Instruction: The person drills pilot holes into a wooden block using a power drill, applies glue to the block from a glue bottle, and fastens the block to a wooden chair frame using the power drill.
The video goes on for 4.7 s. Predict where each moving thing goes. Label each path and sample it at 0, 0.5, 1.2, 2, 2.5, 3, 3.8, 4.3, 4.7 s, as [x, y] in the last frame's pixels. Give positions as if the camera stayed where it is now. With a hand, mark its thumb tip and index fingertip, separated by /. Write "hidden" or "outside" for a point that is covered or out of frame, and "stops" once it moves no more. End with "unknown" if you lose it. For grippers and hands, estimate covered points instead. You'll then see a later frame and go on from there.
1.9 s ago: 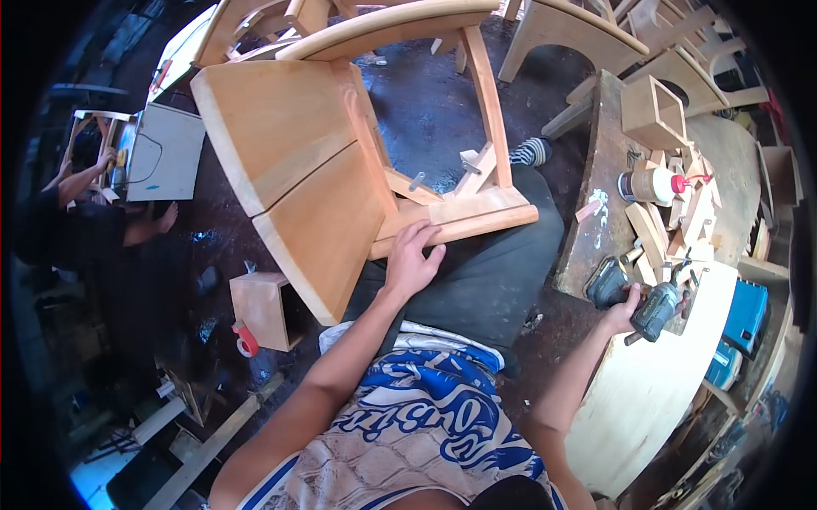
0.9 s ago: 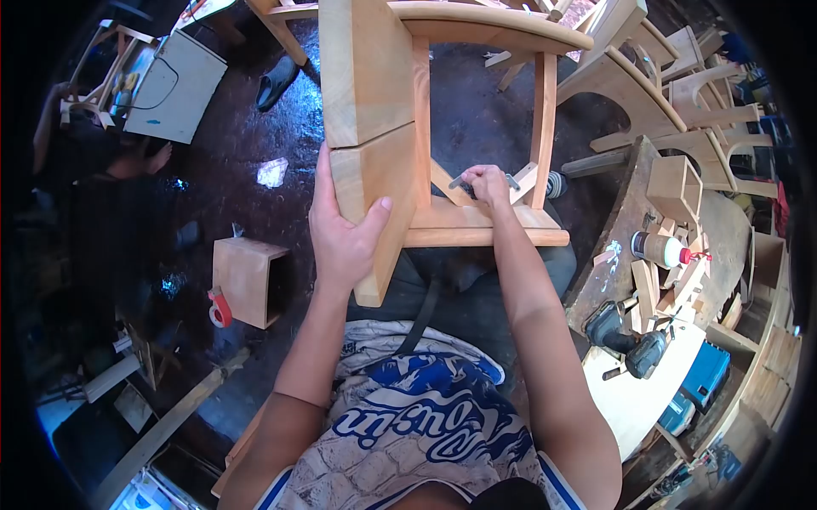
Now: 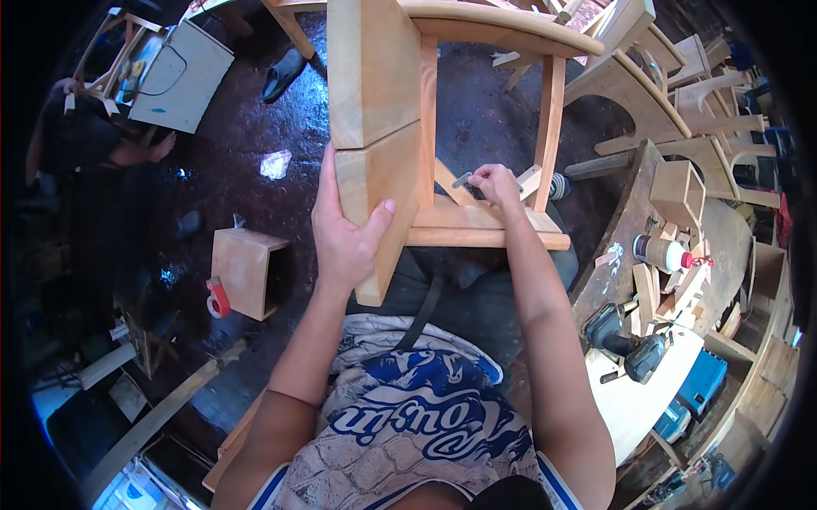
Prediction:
wooden chair frame: [426, 134] [427, 127] [433, 98] [484, 89] [488, 99] [476, 109] [469, 69] [468, 65] [473, 63]
left hand: [385, 203]/[338, 143] [389, 168]/[346, 107] [379, 108]/[356, 45] outside [448, 237]/[429, 215] [457, 254]/[415, 218] [329, 99]/[307, 94] [349, 103]/[314, 111] [368, 103]/[317, 112]
right hand: [472, 179]/[476, 179] [549, 206]/[551, 207] [555, 208]/[553, 205] [524, 222]/[537, 212] [467, 239]/[469, 218] [607, 166]/[625, 153] [526, 180]/[546, 177] [544, 142]/[566, 136] outside/[611, 5]

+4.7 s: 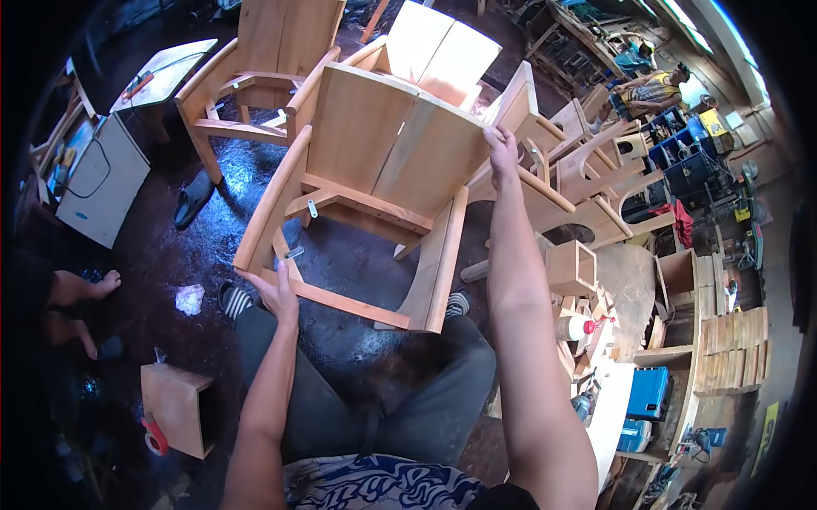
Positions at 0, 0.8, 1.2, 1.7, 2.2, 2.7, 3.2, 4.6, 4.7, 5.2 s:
wooden chair frame: [370, 201] [415, 257] [431, 255] [443, 258] [438, 249] [449, 255] stops
cordless power drill: [582, 405] [582, 405] [582, 405] [582, 405] [582, 405] [582, 405] [582, 405] [567, 411] [569, 411] [558, 440]
left hand: [282, 262]/[236, 269] [319, 182]/[288, 173] [383, 257]/[383, 233] [373, 362]/[372, 340] [374, 361]/[372, 332] [492, 389]/[499, 375] [550, 308]/[557, 305] [541, 379]/[542, 376] [542, 380]/[543, 376] [558, 365]/[571, 360]
right hand: [490, 124]/[498, 125] [540, 278]/[542, 281] [549, 277]/[551, 272] [552, 288]/[552, 287] [519, 364]/[525, 355] [502, 423]/[497, 426] [509, 417]/[505, 420] [544, 403]/[550, 405] [547, 404]/[553, 405] [545, 435]/[554, 432]

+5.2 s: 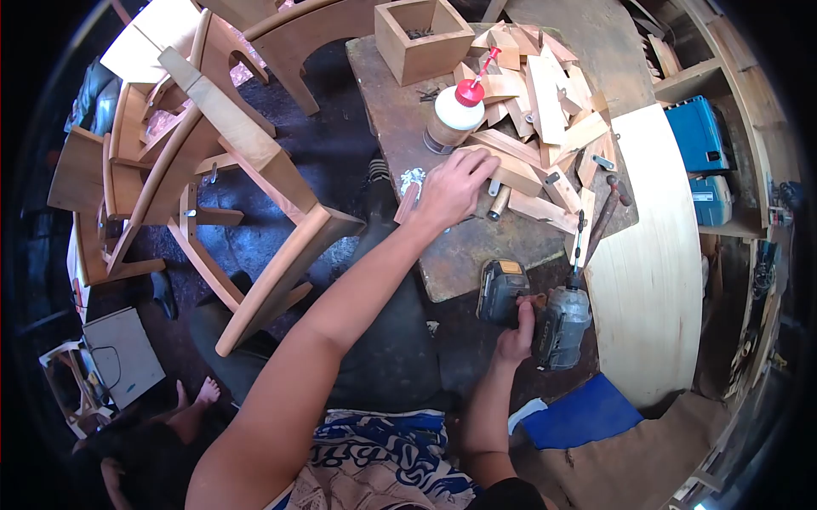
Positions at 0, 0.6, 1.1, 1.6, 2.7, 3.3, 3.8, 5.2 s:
cordless power drill: [543, 315] [543, 275] [543, 279] [543, 279] [543, 279] [543, 279] [538, 278] [505, 307]
angled wooden block with metal tab: [508, 170] [487, 172] [376, 279] [393, 310] [395, 311] [400, 305] [404, 273] [403, 270]
black screw: hidden hidden hidden hidden [571, 161] [570, 159] [564, 156] [420, 275]
left hand: [480, 181]/[493, 161] [470, 199]/[466, 165] [363, 307]/[361, 283] [374, 345]/[368, 320] [383, 348]/[372, 320] [387, 340]/[374, 313] [394, 300]/[377, 282] [385, 294]/[373, 276]
right hand: [526, 303]/[544, 289] [523, 266]/[540, 261] [461, 228]/[462, 222] [462, 215]/[467, 212] [576, 151]/[564, 148] [575, 164]/[561, 158] [515, 275]/[537, 256] [507, 325]/[506, 302]

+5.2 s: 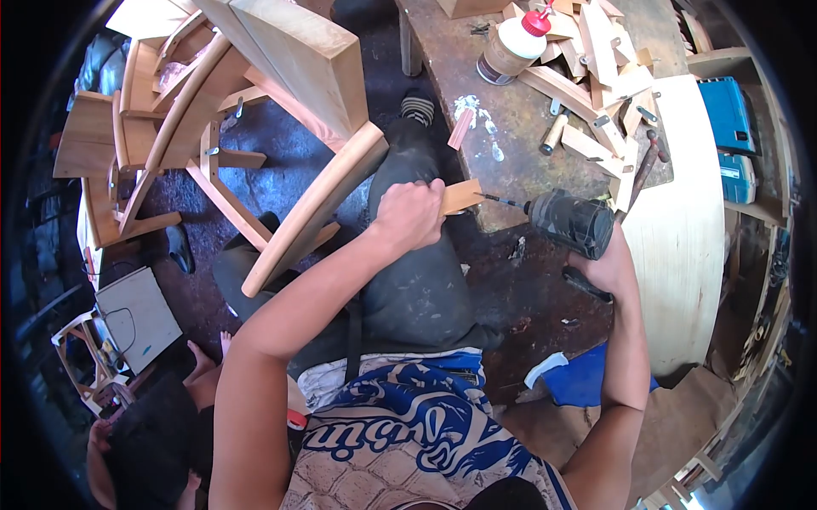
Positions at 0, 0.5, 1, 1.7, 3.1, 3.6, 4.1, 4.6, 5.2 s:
cordless power drill: [574, 232] [569, 229] [569, 209] [555, 194] [544, 201] [543, 205] [533, 201] [533, 202] [541, 205]
right hand: [573, 252]/[572, 228] [570, 252]/[569, 226] [577, 232]/[567, 205] [582, 225]/[575, 210] [562, 228]/[549, 190] [562, 230]/[550, 190] [555, 223]/[545, 187] [548, 224]/[544, 193] [550, 238]/[560, 222]

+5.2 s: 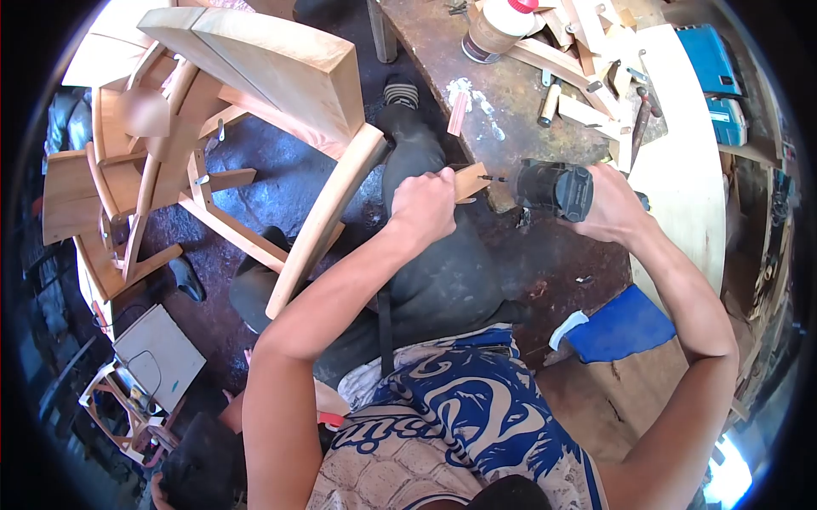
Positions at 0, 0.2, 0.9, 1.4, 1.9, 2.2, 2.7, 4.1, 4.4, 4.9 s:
cordless power drill: [559, 190] [559, 188] [574, 194] [644, 215] [639, 189] [614, 179] stops
angled wooden block with metal tab: [466, 182] [466, 183] [467, 186] [437, 216] [431, 205] [427, 215] [437, 217] [447, 190] [447, 193] [451, 187]
left hand: [439, 206]/[438, 188] [444, 206]/[437, 189] [451, 209]/[438, 189] [439, 238]/[456, 220] [436, 213]/[445, 195] [440, 225]/[429, 195] [462, 222]/[426, 194] [434, 213]/[418, 198] [429, 212]/[419, 198] [438, 211]/[425, 190]
right hand: [567, 216]/[574, 198] [563, 212]/[574, 194] [565, 214]/[567, 185] [612, 214]/[616, 203] [604, 168]/[614, 160] [585, 161]/[595, 155] [479, 251]/[494, 206] [537, 110]/[542, 104] [538, 114]/[543, 107] [558, 100]/[552, 85]

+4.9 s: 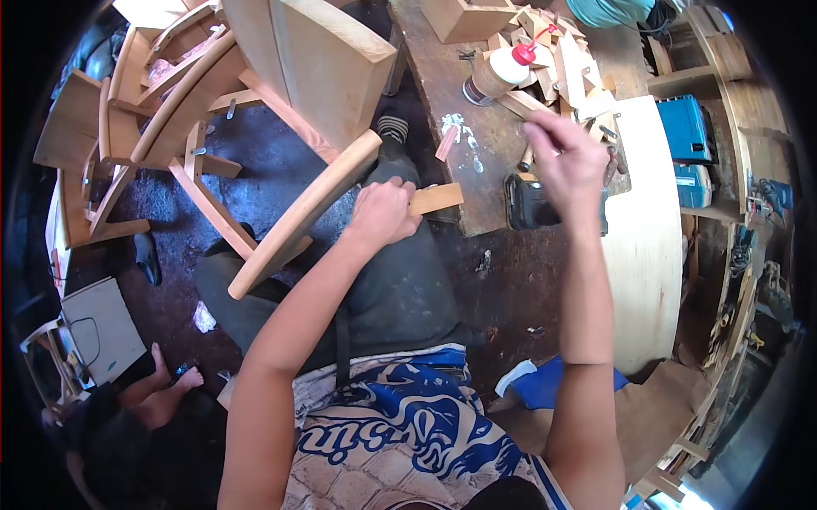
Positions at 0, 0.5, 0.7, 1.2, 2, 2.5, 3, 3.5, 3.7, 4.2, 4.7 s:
cordless power drill: [536, 204] [536, 204] [536, 204] [536, 204] [583, 206] [569, 218] [558, 210] [555, 209] [554, 208] [543, 190] [535, 185]
black screw: hidden [577, 116] [575, 101] [574, 104] [554, 113] [477, 193] [471, 194] [469, 195] [468, 195] stops
right hand: [536, 126]/[533, 115] [590, 106]/[585, 101] [578, 99]/[570, 95] [581, 110]/[567, 106] [551, 213]/[561, 203] [554, 251]/[554, 233] [549, 245]/[547, 226] [547, 244]/[545, 224] [547, 244]/[544, 223] [552, 228]/[549, 217] [553, 226]/[551, 214]

